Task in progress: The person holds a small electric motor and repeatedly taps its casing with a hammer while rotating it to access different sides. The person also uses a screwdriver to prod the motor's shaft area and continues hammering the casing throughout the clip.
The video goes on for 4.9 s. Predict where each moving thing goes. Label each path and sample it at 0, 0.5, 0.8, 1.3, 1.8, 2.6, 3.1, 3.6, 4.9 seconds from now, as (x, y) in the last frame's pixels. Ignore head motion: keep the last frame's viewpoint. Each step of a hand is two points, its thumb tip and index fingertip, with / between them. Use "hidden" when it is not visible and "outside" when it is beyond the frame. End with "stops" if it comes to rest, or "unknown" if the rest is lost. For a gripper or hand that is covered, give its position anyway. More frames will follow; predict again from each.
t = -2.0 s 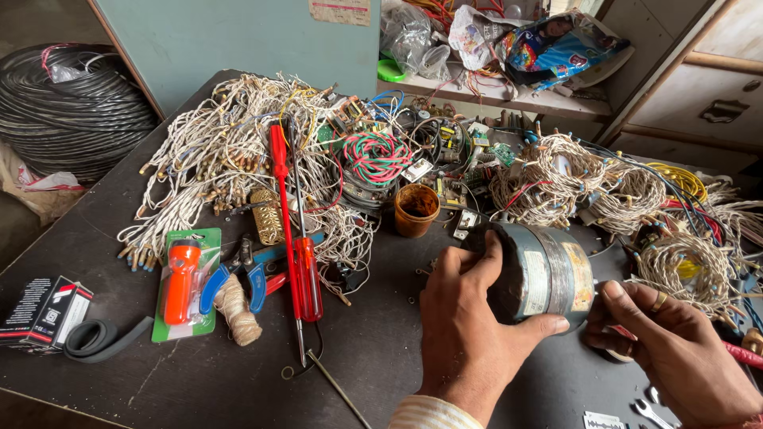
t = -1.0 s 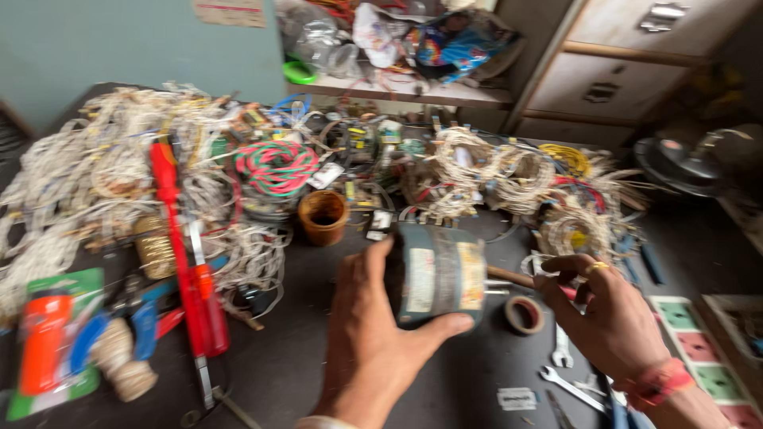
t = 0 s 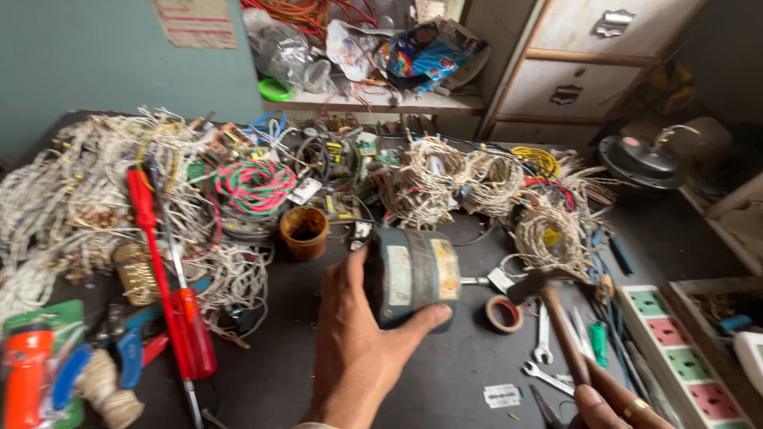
hammer with red-wrapped wooden handle: (570, 352) (573, 311) (570, 296) (572, 322) stops
left hand: (446, 311)/(369, 239) (445, 307)/(371, 244) (422, 282)/(369, 268) (376, 272)/(375, 288) (365, 277)/(363, 295) (316, 330)/(302, 311) (329, 298)/(319, 297) (357, 284)/(365, 278) (320, 302)/(307, 297)
right hand: (591, 390)/(593, 369) (583, 354)/(589, 334) (568, 321)/(576, 289) (489, 290)/(474, 288) (458, 318)/(456, 288) (454, 331)/(463, 292) stops

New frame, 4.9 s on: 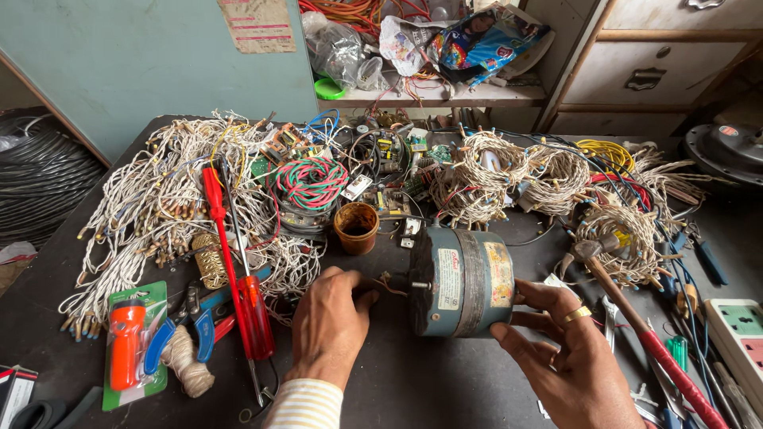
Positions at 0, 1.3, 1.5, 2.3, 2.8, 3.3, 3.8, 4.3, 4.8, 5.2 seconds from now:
blue-grey electric motor: (463, 282) (456, 319) (450, 308) (509, 324) (479, 312) (474, 303) (478, 297) (475, 317) stops
left hand: (371, 296)/(358, 290) (398, 252)/(392, 257) (382, 267)/(371, 264) (515, 294)/(491, 277) (501, 367)/(432, 265) (515, 366)/(419, 254) (504, 326)/(424, 241) (510, 344)/(428, 247) (509, 334)/(436, 257) (509, 336)/(433, 255)
right hand: (501, 331)/(510, 293) (504, 356)/(503, 293) (508, 300)/(495, 272) (592, 309)/(584, 301) (572, 299)/(555, 298) (551, 341)/(545, 330) (531, 316)/(527, 310) (544, 295)/(538, 289) (534, 298)/(529, 290) (534, 297)/(525, 293)

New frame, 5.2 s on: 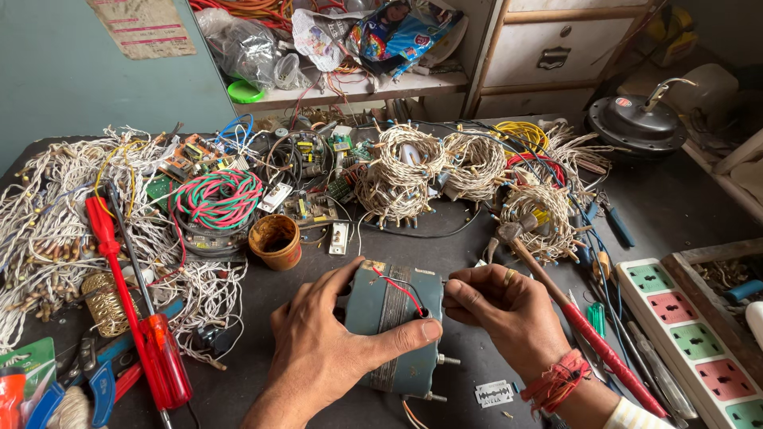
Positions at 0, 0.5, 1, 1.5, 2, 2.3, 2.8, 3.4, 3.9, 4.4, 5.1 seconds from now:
right hand: (460, 288)/(453, 284) (479, 261)/(459, 290) (460, 274)/(468, 309) (459, 264)/(472, 314) (461, 255)/(471, 307) (464, 263)/(459, 303) (487, 239)/(462, 301) (451, 263)/(468, 308) (466, 256)/(462, 304) (459, 270)/(455, 296) (481, 261)/(480, 264)

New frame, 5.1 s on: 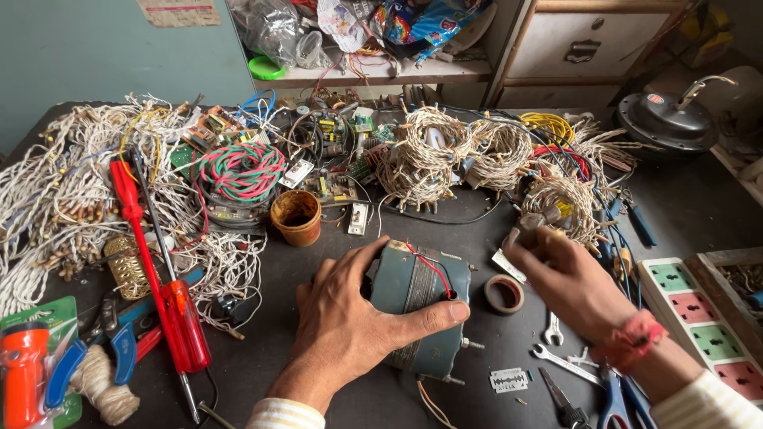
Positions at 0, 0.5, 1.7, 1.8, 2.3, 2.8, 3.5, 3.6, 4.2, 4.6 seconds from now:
roll of red tape: (504, 293) (476, 236) stops
right hand: (507, 250)/(505, 253) (485, 251)/(480, 236) (490, 254)/(481, 282) (479, 260)/(477, 290) (477, 254)/(478, 295) (472, 260)/(462, 274) (487, 261)/(468, 273) (471, 252)/(472, 288) (469, 249)/(476, 290) (475, 254)/(479, 288)

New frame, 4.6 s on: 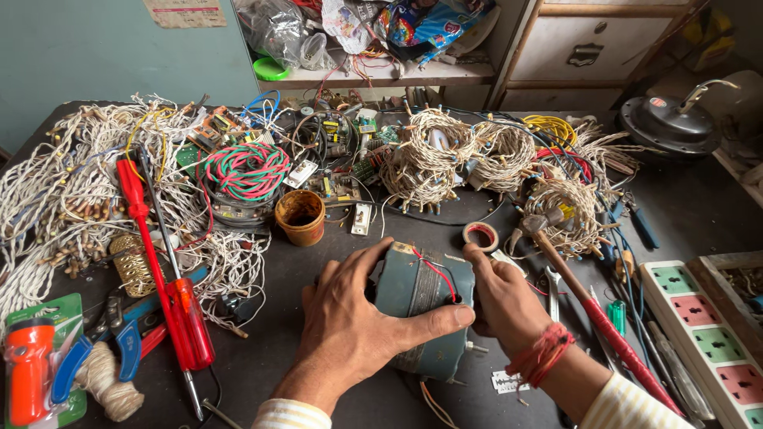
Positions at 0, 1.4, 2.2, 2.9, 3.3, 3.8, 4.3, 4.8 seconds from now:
blue-grey electric motor: (424, 311) (409, 305) (402, 303) (394, 300) stops
hammer with red-wrapped wooden handle: (591, 303) (591, 303) (591, 303) (648, 260) (643, 266) (635, 262) stops
large blue-and-red-handled scissors: hidden (628, 365) (628, 365) (628, 365) (628, 365) (628, 365) (628, 365) (641, 335)
left hand: (459, 326)/(382, 244) (461, 310)/(383, 241) (462, 295)/(376, 241) (454, 294)/(376, 243) stops
right hand: (476, 256)/(479, 290) (519, 340)/(520, 328) (600, 296)/(619, 291) (620, 270)/(633, 259) (668, 323)/(671, 317) (676, 303)/(653, 296) (605, 315)/(636, 321) (610, 325)/(643, 323)

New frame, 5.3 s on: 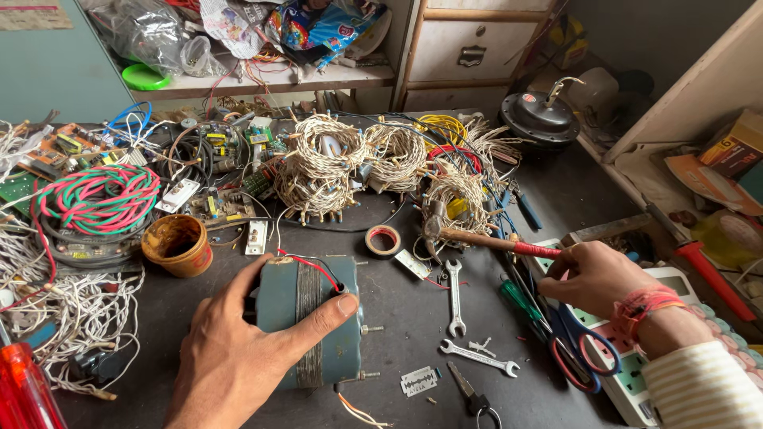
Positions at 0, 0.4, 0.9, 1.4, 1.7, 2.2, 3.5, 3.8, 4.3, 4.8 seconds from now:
blue-grey electric motor: (310, 321) (310, 323) (399, 307) (365, 296) (346, 314) (323, 324) (340, 334) (351, 332) (349, 331) (333, 347)
large blue-and-red-handled scissors: (552, 307) (543, 355) (543, 355) (543, 355) (543, 355) (543, 355) hidden hidden hidden hidden
long thin metal bolt: hidden hidden outside outside hidden hidden (232, 337) (231, 341) (254, 332) (268, 331)
left hand: (345, 312)/(262, 267) (349, 310)/(267, 263) (410, 294)/(302, 261) (314, 288)/(237, 270) outside outside (156, 374)/(173, 347) (152, 386)/(165, 362) (180, 361)/(189, 361) (203, 349)/(216, 341)
right hand: (547, 290)/(561, 289) (467, 289)/(454, 266) (501, 289)/(502, 281) (441, 294)/(440, 274) (399, 325)/(398, 291) (364, 303)/(354, 252) (369, 358)/(357, 263) (382, 346)/(368, 259) (377, 346)/(366, 256) (361, 374)/(349, 272)

